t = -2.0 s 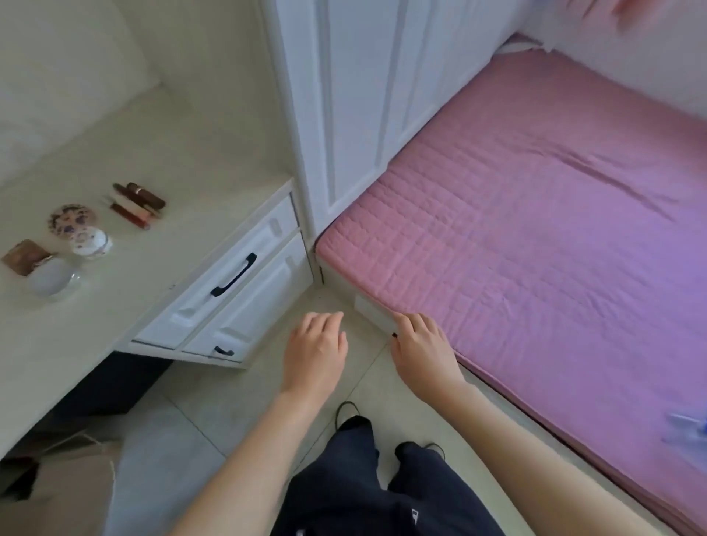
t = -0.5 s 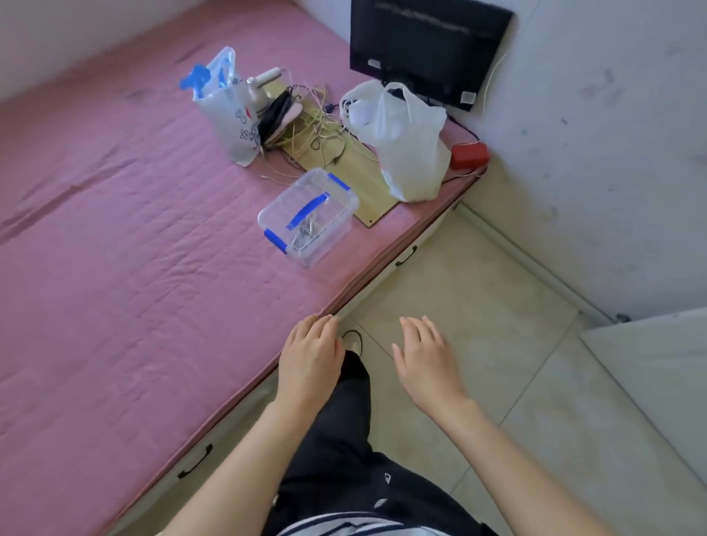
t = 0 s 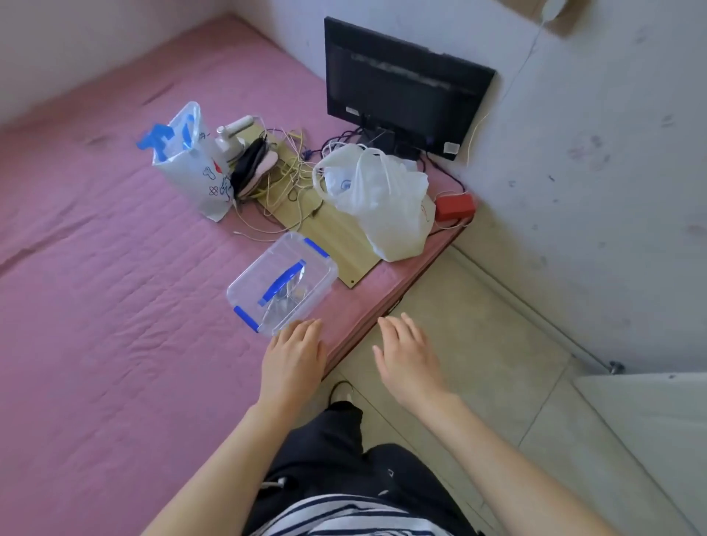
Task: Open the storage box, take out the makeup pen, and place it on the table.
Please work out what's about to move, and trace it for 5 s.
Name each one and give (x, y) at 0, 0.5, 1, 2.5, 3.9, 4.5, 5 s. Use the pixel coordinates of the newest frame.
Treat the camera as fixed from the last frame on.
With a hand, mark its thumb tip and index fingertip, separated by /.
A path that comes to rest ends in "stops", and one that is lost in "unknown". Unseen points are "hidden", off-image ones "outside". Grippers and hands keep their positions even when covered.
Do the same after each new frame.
clear lid with blue handle: (282, 282) (282, 282) (282, 282) (285, 285) (287, 285) (254, 245) (238, 244)
left hand: (315, 347)/(317, 330) (301, 291)/(296, 277) (287, 288)/(278, 280) (237, 322)/(245, 325) (280, 286)/(275, 280) (248, 248)/(243, 243) (233, 248)/(230, 243)
right hand: (376, 345)/(384, 317) (363, 263)/(362, 243) (342, 231)/(334, 221) (312, 245)/(310, 240) (310, 279)/(294, 270) (268, 238)/(262, 232) (250, 233)/(243, 230)

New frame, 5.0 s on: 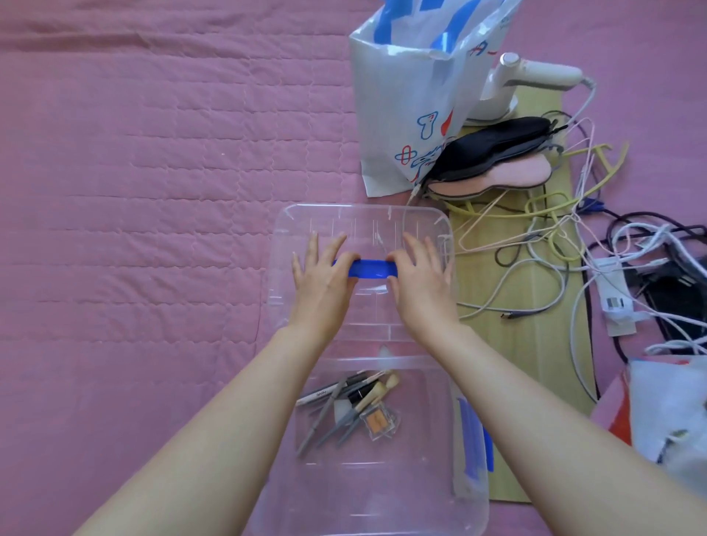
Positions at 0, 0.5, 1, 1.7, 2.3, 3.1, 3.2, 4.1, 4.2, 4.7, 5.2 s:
clear lid with blue handle: (365, 270) (363, 289) (361, 284) (357, 280) stops
grey makeup pen: (320, 419) (320, 419) (320, 419) hidden hidden (333, 386) (334, 385) (339, 451) hidden hidden hidden
small black lipstick tube: (360, 393) (360, 393) (360, 393) (360, 393) (360, 393) (360, 393) (360, 393) (360, 393) (360, 393) (377, 388) (388, 384)
small clear eyeshadow cases: (379, 421) (379, 421) (379, 421) (379, 421) (379, 421) (379, 421) (379, 421) (379, 421) (379, 421) (379, 421) (366, 446)
left hand: (350, 276)/(353, 263) (337, 286)/(348, 275) (340, 284)/(339, 264) (339, 429)/(342, 415) (323, 409)/(324, 401) (322, 414)/(319, 406) (323, 412)/(320, 405) (352, 447)/(369, 440) (355, 441)/(366, 435) (353, 435)/(365, 422) (363, 445)/(368, 430)
right hand: (396, 277)/(391, 260) (389, 288)/(383, 279) (397, 288)/(395, 258) (389, 442)/(387, 410) (382, 416)/(386, 396) (390, 419)/(396, 384) (394, 418)/(390, 383) (388, 400)/(374, 389) (376, 399)/(365, 385) (396, 391)/(388, 368) (390, 396)/(395, 383)

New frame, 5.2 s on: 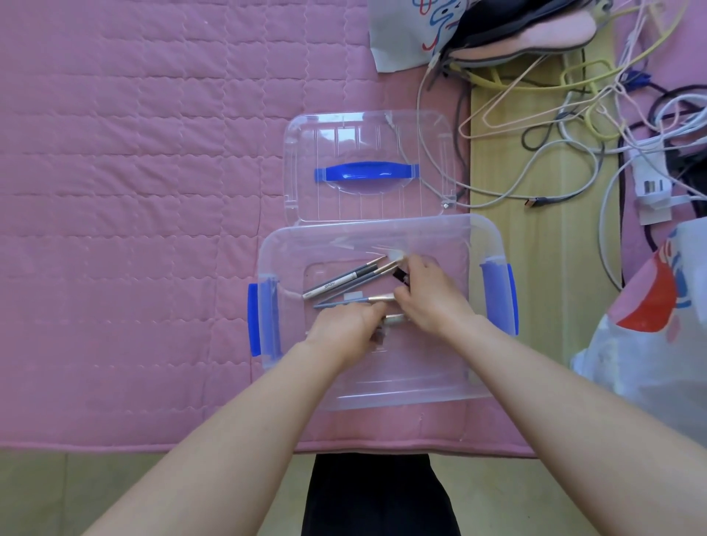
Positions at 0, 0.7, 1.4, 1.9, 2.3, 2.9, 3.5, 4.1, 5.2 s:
grey makeup pen: hidden hidden (370, 323) (309, 461) hidden hidden hidden hidden hidden
white makeup pen with dark cap: (340, 281) (336, 297) (358, 262) (504, 467) hidden hidden hidden hidden hidden
small black lipstick tube: (401, 276) (347, 280) (384, 268) (560, 480) hidden hidden hidden hidden hidden
left hand: (375, 332)/(380, 319) (358, 345)/(361, 340) (366, 334)/(364, 342) (337, 515)/(364, 506) unknown
right hand: (403, 286)/(408, 275) (368, 285)/(351, 271) (380, 272)/(387, 276) (506, 482)/(483, 464) unknown

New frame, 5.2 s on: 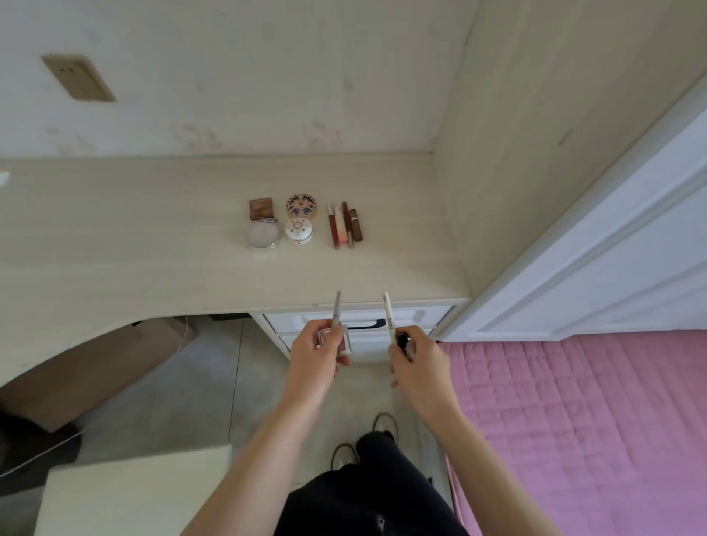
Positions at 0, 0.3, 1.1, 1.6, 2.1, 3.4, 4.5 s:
grey makeup pen: (336, 313) (350, 273) (381, 232) (380, 226) (379, 224) (371, 226) (367, 230)
white makeup pen with dark cap: (390, 320) (394, 273) (406, 231) (399, 224) (398, 217) stops
small black lipstick tube: (404, 341) (406, 293) (411, 237) (407, 225) (406, 223) (415, 226) (415, 226)
small clear eyeshadow cases: (338, 341) (351, 292) (386, 242) (389, 235) (389, 229) (389, 240) (389, 236)
left hand: (341, 325)/(343, 327) (356, 285)/(356, 279) (385, 234)/(381, 232) (384, 225)/(379, 220) (381, 225)/(380, 222) (368, 222)/(365, 224) (367, 237)/(368, 223)
right hand: (394, 346)/(390, 337) (401, 294)/(395, 288) (408, 238)/(407, 240) (402, 224)/(405, 228) (401, 220)/(409, 222) (394, 273)/(391, 251) (400, 252)/(402, 235)

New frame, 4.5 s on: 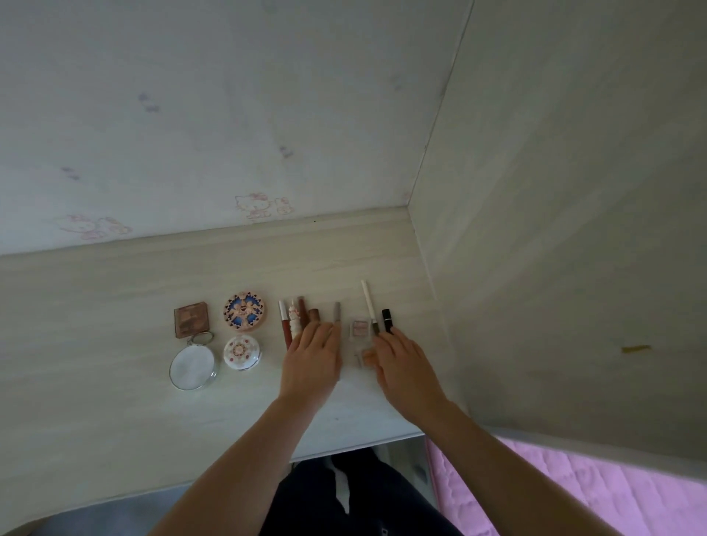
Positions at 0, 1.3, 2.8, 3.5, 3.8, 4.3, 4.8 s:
left hand: (334, 354)/(333, 332) outside unknown
right hand: (378, 369)/(379, 343) outside unknown

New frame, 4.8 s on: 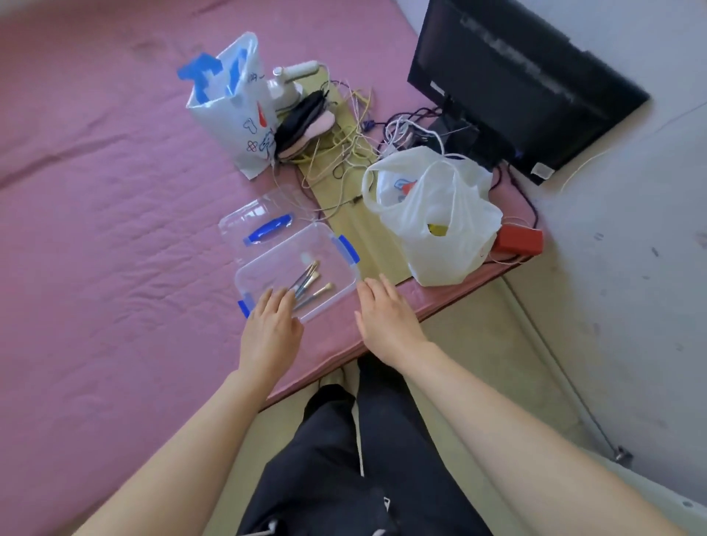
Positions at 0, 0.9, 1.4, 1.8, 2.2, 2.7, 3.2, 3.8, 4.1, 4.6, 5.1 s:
bunch of three slim makeup brushes: (305, 279) (305, 279) (303, 278) (303, 278) (301, 278) (304, 280) (304, 281) (291, 278) (276, 277) (245, 311) (192, 474)
pair of grey makeup brushes: (313, 295) (313, 295) (299, 297) (306, 298) (305, 292) (312, 297) (312, 296) (314, 293) (309, 283) (298, 275) (244, 383)
left hand: (291, 319)/(290, 292) (285, 289)/(281, 287) (284, 285)/(283, 285) (291, 284)/(288, 284) (289, 288)/(287, 285) (294, 286)/(292, 287) (293, 288)/(290, 287) (290, 284)/(292, 292) (279, 284)/(287, 287) (258, 323)/(269, 314) (211, 493)/(223, 475)
right hand: (360, 306)/(361, 276) (326, 280)/(318, 277) (309, 286)/(305, 286) (314, 289)/(307, 287) (315, 281)/(304, 279) (321, 281)/(313, 280) (318, 283)/(315, 282) (319, 284)/(317, 284) (312, 280)/(314, 280) (295, 285)/(300, 292) (250, 402)/(259, 405)

